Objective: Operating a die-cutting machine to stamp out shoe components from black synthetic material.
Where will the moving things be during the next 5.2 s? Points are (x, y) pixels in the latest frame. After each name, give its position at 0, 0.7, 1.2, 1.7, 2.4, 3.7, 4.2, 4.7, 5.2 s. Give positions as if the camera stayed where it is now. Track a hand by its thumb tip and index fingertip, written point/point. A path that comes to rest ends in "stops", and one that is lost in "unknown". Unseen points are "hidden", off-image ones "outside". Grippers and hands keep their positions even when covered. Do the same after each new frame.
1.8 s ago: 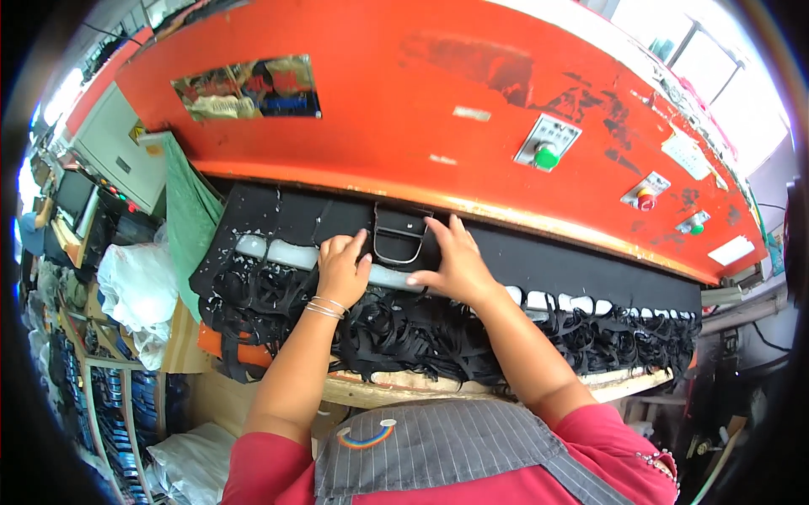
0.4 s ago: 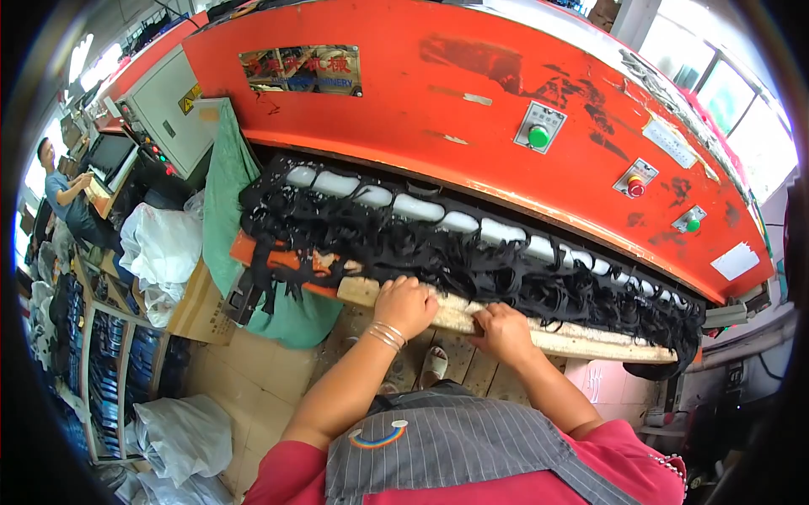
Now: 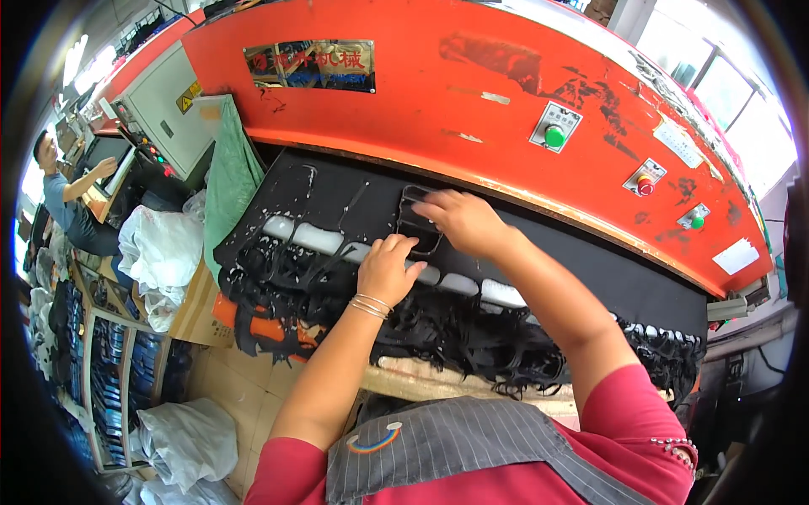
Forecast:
metal cutting die: (421, 220) (462, 208) (460, 232) (463, 233) hidden (465, 227) (480, 227) (518, 239) (510, 237)
left hand: (420, 267)/(414, 255) (422, 253)/(425, 241) (421, 255)/(428, 242) (421, 257)/(427, 240) (552, 283)/(530, 294) (435, 227)/(429, 216) (454, 238)/(456, 228) (465, 263)/(473, 248) (471, 269)/(482, 253)
right hand: (439, 232)/(421, 219) (478, 211)/(484, 211) (470, 280)/(477, 245) (475, 280)/(486, 238) (717, 291)/(726, 287) (424, 236)/(449, 232) (471, 210)/(467, 220) (507, 285)/(523, 250) (501, 280)/(519, 244)

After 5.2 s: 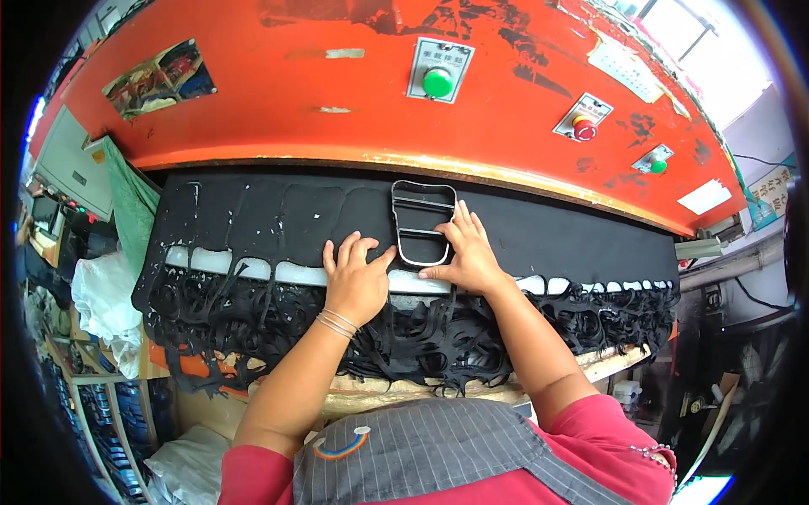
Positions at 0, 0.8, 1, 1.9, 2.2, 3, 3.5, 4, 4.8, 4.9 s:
metal cutting die: (423, 225) hidden hidden (467, 196) (419, 199) (503, 215) (502, 210) (546, 264) (515, 232) (510, 228)
sliding press table with wooden edge: (417, 394) (417, 394) (417, 394) (417, 394) (417, 394) (417, 394) (417, 394) (417, 394) (482, 353) (482, 347)
black synthetic material sheet: (411, 275) (411, 275) (411, 275) (411, 275) (411, 275) (411, 275) (411, 275) (411, 275) (447, 260) (448, 253)
left hand: (380, 274)/(392, 252) (501, 212)/(477, 237) (440, 343)/(423, 360) (434, 272)/(423, 270) (424, 226)/(416, 220) (452, 254)/(458, 238) (451, 252)/(459, 236) (501, 202)/(501, 193) (480, 369)/(468, 371) (480, 365)/(470, 366)
right hand: (422, 278)/(439, 228) (701, 201)/(717, 201) (560, 329)/(566, 304) (477, 260)/(472, 237) (404, 178)/(373, 179) (500, 251)/(511, 202) (492, 257)/(505, 225) (702, 205)/(714, 199) (493, 383)/(502, 367) (494, 381)/(503, 365)

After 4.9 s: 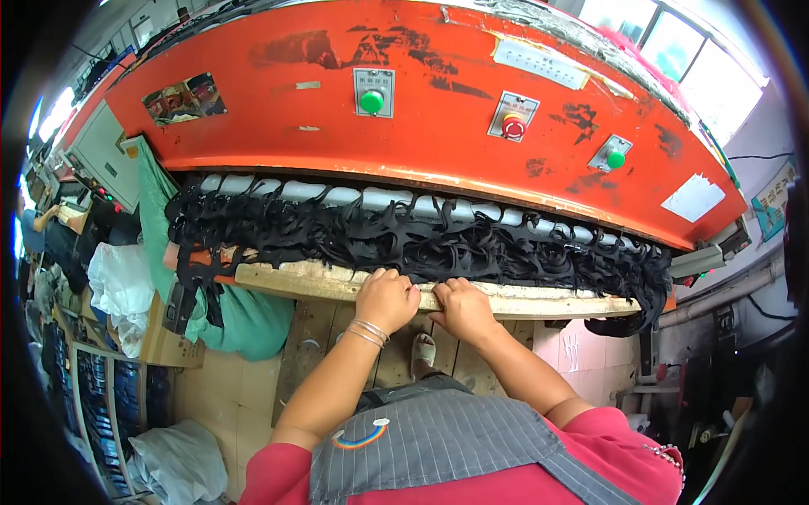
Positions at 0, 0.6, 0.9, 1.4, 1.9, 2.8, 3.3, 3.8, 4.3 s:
metal cutting die: (439, 164) (438, 165) (442, 169) (487, 166) (477, 172) hidden hidden (486, 188) (476, 204)
sliding press table with wooden edge: (432, 295) (434, 323) (434, 323) (434, 323) (434, 323) (434, 323) (467, 318) (456, 323) (458, 343)
black synthetic material sheet: (423, 232) (432, 237) (432, 237) (432, 237) (432, 237) (432, 237) (447, 253) (458, 238) (472, 217)
left hand: (414, 289)/(406, 292) (409, 156)/(408, 150) (418, 154)/(406, 139) (460, 203)/(463, 190) (449, 207)/(454, 187) (398, 76)/(390, 91) (498, 308)/(489, 311) (485, 307)/(474, 308) (481, 227)/(476, 224)
right hand: (435, 318)/(442, 298) (406, 172)/(430, 161) (430, 152)/(432, 154) (495, 203)/(499, 188) (470, 213)/(488, 203) (644, 100)/(662, 96) (513, 337)/(513, 303) (524, 323)/(514, 305) (462, 192)/(443, 195)

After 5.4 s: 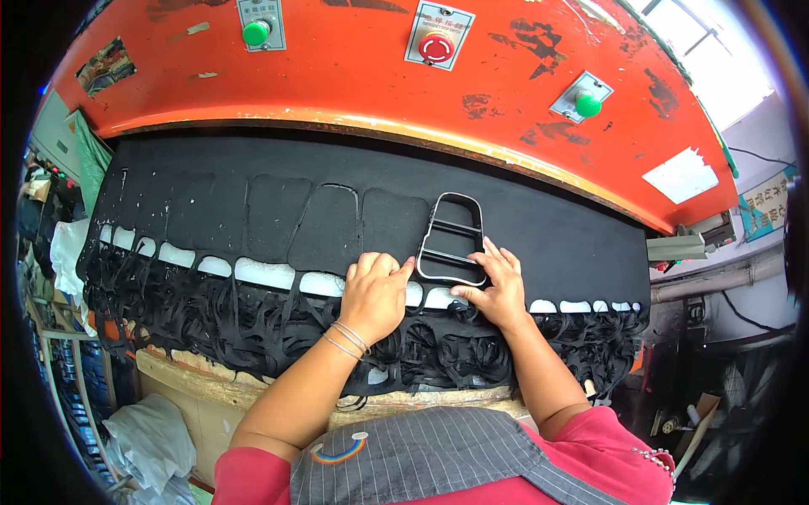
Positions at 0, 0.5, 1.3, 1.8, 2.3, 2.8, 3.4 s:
metal cutting die: (453, 240) (455, 256) (455, 256) (455, 256) (467, 206) (472, 210) (409, 243)
sliding press table with wooden edge: (373, 403) (373, 403) (385, 378) (385, 369) (357, 383) stops
black synthetic material sheet: (373, 265) (373, 265) (386, 378) (400, 373) (365, 274) stops
left hand: (404, 281)/(413, 264) (388, 275)/(387, 246) (387, 428)/(380, 419) (392, 413)/(376, 408) (445, 258)/(435, 223) (451, 230)/(438, 198) (353, 263)/(365, 228)
right hand: (452, 294)/(473, 257) (494, 276)/(526, 234) (427, 442)/(435, 410) (433, 425)/(439, 409) (414, 222)/(449, 202) (449, 216)/(461, 216) (391, 368)/(396, 343)

